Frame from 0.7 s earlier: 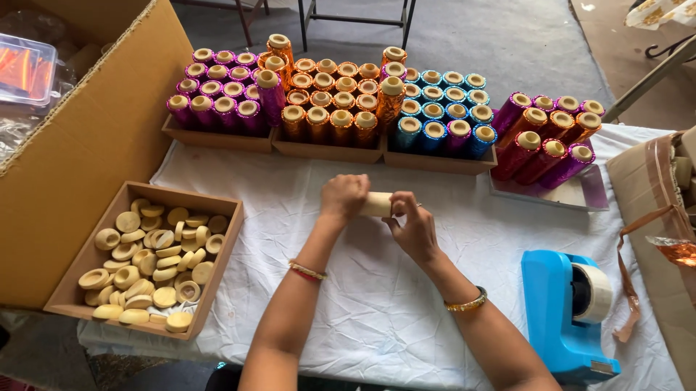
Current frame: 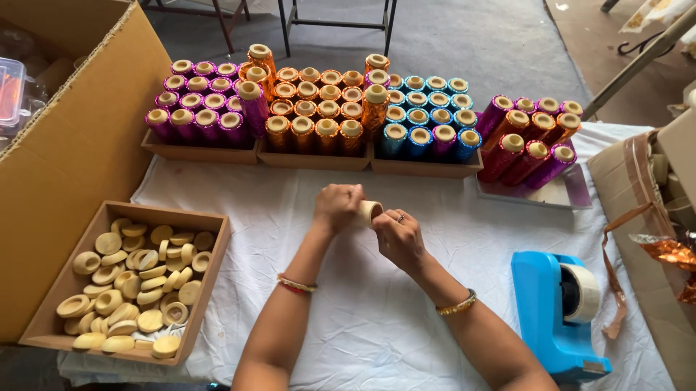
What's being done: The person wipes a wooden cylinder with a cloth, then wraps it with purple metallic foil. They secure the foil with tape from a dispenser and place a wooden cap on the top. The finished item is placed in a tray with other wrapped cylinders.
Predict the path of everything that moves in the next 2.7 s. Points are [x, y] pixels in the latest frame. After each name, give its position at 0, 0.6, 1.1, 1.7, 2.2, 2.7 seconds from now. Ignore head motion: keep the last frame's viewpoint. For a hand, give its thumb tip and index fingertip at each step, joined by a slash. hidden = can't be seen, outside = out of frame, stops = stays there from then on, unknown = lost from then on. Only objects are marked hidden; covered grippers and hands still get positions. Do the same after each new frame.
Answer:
left hand: [358, 184]/[363, 199] [383, 192]/[387, 198] [354, 177]/[353, 190] [348, 173]/[356, 190] [345, 174]/[350, 161] [354, 181]/[353, 190]
right hand: [375, 222]/[378, 225] [375, 222]/[381, 220] [375, 215]/[382, 202] [372, 219]/[383, 211] stops

